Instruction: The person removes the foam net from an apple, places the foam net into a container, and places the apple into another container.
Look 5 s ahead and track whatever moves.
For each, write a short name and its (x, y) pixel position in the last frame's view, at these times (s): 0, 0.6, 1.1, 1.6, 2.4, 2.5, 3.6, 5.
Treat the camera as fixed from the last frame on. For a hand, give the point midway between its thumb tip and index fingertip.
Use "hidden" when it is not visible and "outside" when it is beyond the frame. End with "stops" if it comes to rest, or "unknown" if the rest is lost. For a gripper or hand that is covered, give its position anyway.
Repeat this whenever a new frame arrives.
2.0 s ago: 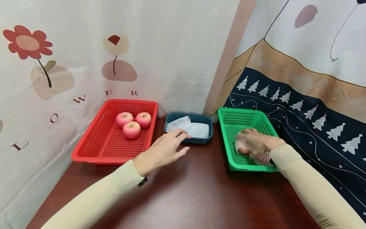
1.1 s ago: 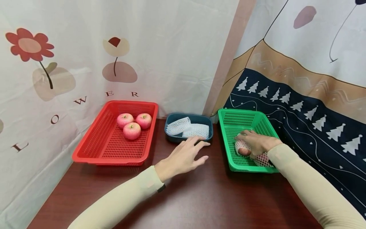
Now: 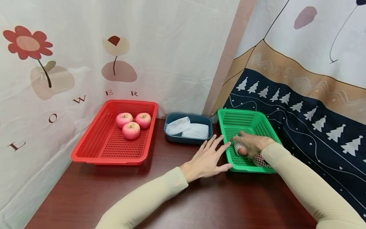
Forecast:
red apple: (242, 149) (242, 149) (242, 149) (241, 148) (239, 147) (239, 146) (239, 141) (238, 136)
white foam net: (240, 147) (240, 146) (240, 146) (240, 145) (238, 143) (237, 143) (239, 138) (241, 134)
right hand: (236, 150) (237, 150) (236, 149) (237, 148) (234, 146) (234, 146) (232, 142) (233, 136)

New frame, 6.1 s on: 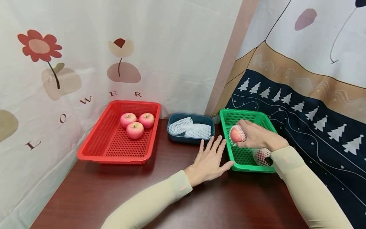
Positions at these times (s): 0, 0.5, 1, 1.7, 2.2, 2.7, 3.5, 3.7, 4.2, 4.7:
red apple: (237, 134) (234, 134) (232, 135) (228, 136) (224, 137) (218, 140) (209, 145) (207, 147) (199, 152) (191, 156)
white foam net: (240, 133) (238, 133) (235, 133) (231, 135) (228, 136) (222, 139) (212, 145) (210, 146) (201, 151) (194, 156)
left hand: (224, 151) (219, 150) (214, 152) (205, 153) (199, 152) (196, 151) (188, 150) (185, 150) (180, 151) (177, 153)
right hand: (231, 134) (228, 135) (226, 135) (221, 136) (217, 137) (212, 140) (203, 145) (201, 146) (193, 151) (186, 156)

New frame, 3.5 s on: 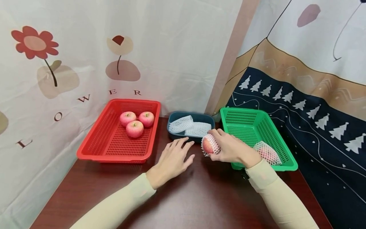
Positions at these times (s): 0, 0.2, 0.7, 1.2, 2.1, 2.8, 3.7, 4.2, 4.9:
red apple: (210, 144) (208, 146) (199, 151) (192, 155) (192, 159) (193, 159) (194, 159) (192, 158) (189, 159)
white foam net: (213, 144) (211, 145) (202, 150) (194, 155) (193, 159) stops
left hand: (189, 149) (186, 149) (181, 151) (178, 152) (177, 156) (178, 159) (181, 159) stops
right hand: (204, 144) (202, 146) (194, 150) (186, 156) (184, 160) (187, 158) (186, 160) stops

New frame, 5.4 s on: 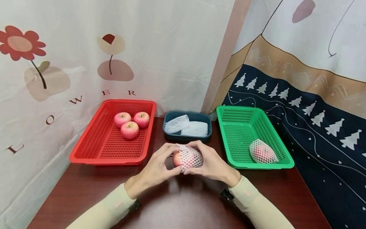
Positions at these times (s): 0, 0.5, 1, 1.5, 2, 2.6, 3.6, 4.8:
red apple: (183, 159) (178, 158) (175, 159) (175, 158) (174, 156) (173, 151) stops
white foam net: (189, 158) (188, 157) (186, 158) (188, 157) (190, 156) (195, 148) (196, 124) (196, 107)
left hand: (177, 160) (174, 159) (173, 162) (174, 159) (174, 156) (171, 153) stops
right hand: (180, 159) (183, 153) (183, 148) (185, 148) (187, 150) (194, 145) (197, 120) (197, 105)

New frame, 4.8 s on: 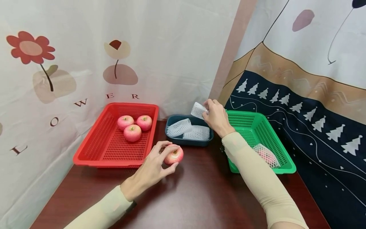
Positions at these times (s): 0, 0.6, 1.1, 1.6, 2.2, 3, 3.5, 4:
red apple: (174, 155) (174, 154) (173, 153) (167, 151) (163, 144) (149, 135) (138, 130) (128, 131)
white foam net: (199, 111) (195, 126) (195, 129) (194, 129) (195, 127) (201, 128) stops
left hand: (173, 157) (173, 156) (172, 155) (167, 152) (162, 146) (150, 139) (139, 132) (129, 131)
right hand: (199, 109) (193, 131) (189, 133) (190, 135) (192, 132) (200, 128) (210, 129) (217, 130)

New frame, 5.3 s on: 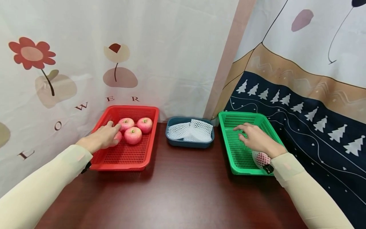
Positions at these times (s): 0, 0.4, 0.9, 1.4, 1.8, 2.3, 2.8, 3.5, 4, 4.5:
left hand: (113, 134) (112, 134) (113, 131) (118, 127) (130, 133) (144, 139) (161, 145) (184, 152) (197, 155) (213, 157)
right hand: (232, 133) (234, 133) (235, 134) (238, 137) (240, 141) (247, 145) (251, 149) (252, 153) (251, 155) (251, 158)

